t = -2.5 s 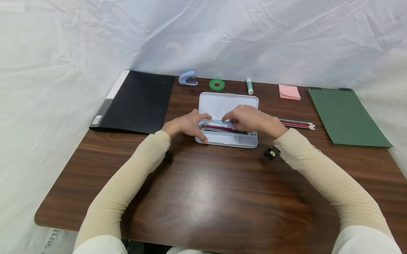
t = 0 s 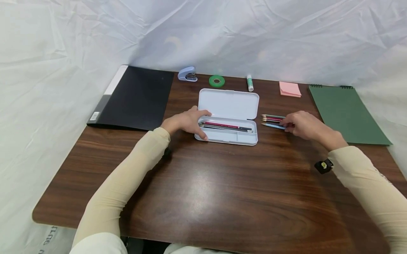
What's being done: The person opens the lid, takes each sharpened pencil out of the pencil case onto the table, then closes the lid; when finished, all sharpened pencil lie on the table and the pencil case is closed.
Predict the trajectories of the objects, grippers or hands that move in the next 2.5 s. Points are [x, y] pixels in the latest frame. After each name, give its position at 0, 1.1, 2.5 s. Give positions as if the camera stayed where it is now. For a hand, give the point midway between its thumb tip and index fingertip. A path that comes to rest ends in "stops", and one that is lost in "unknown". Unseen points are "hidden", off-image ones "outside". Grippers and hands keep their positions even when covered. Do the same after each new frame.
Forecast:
right hand: [286, 127] [292, 124] [264, 114]

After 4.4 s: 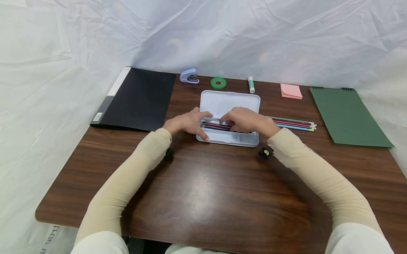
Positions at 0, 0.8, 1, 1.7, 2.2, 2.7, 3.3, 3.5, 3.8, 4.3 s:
black and silver striped pencil: [230, 126] [247, 126] [252, 126] [281, 130] [292, 131] [290, 130] stops
right hand: [226, 127] [245, 125] [252, 125] [280, 129] [292, 130] [294, 130] [295, 127] stops

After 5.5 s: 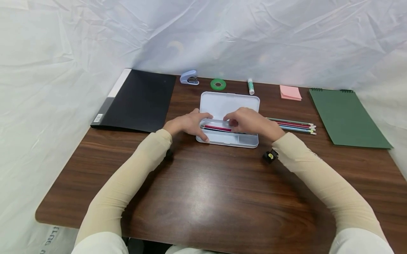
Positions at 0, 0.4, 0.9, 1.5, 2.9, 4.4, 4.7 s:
red pencil with black end: [227, 130] [227, 130] [227, 129] [228, 129] [228, 132] [256, 128] [268, 131]
right hand: [228, 126] [227, 127] [226, 129] [225, 129] [221, 133] [253, 128] [264, 131]

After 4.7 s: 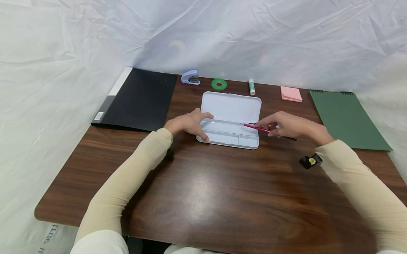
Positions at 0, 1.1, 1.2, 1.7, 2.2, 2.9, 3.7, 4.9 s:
red pencil with black end: [269, 131] [288, 133] stops
right hand: [265, 131] [289, 132] [289, 132] [290, 132] [294, 130] [295, 129] [246, 121] [227, 133]

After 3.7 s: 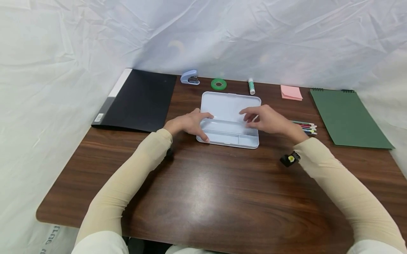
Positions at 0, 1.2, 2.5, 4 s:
black and silver striped pencil: [228, 132] [228, 132] [235, 129] [287, 133]
right hand: [246, 120] [226, 133] [234, 129] [292, 135]

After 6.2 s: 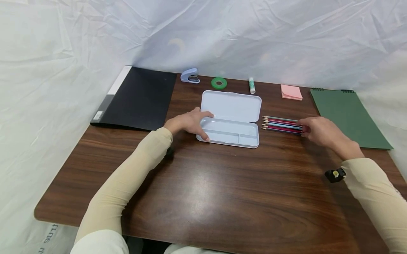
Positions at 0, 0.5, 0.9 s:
right hand: [304, 130] [290, 117] [263, 101]

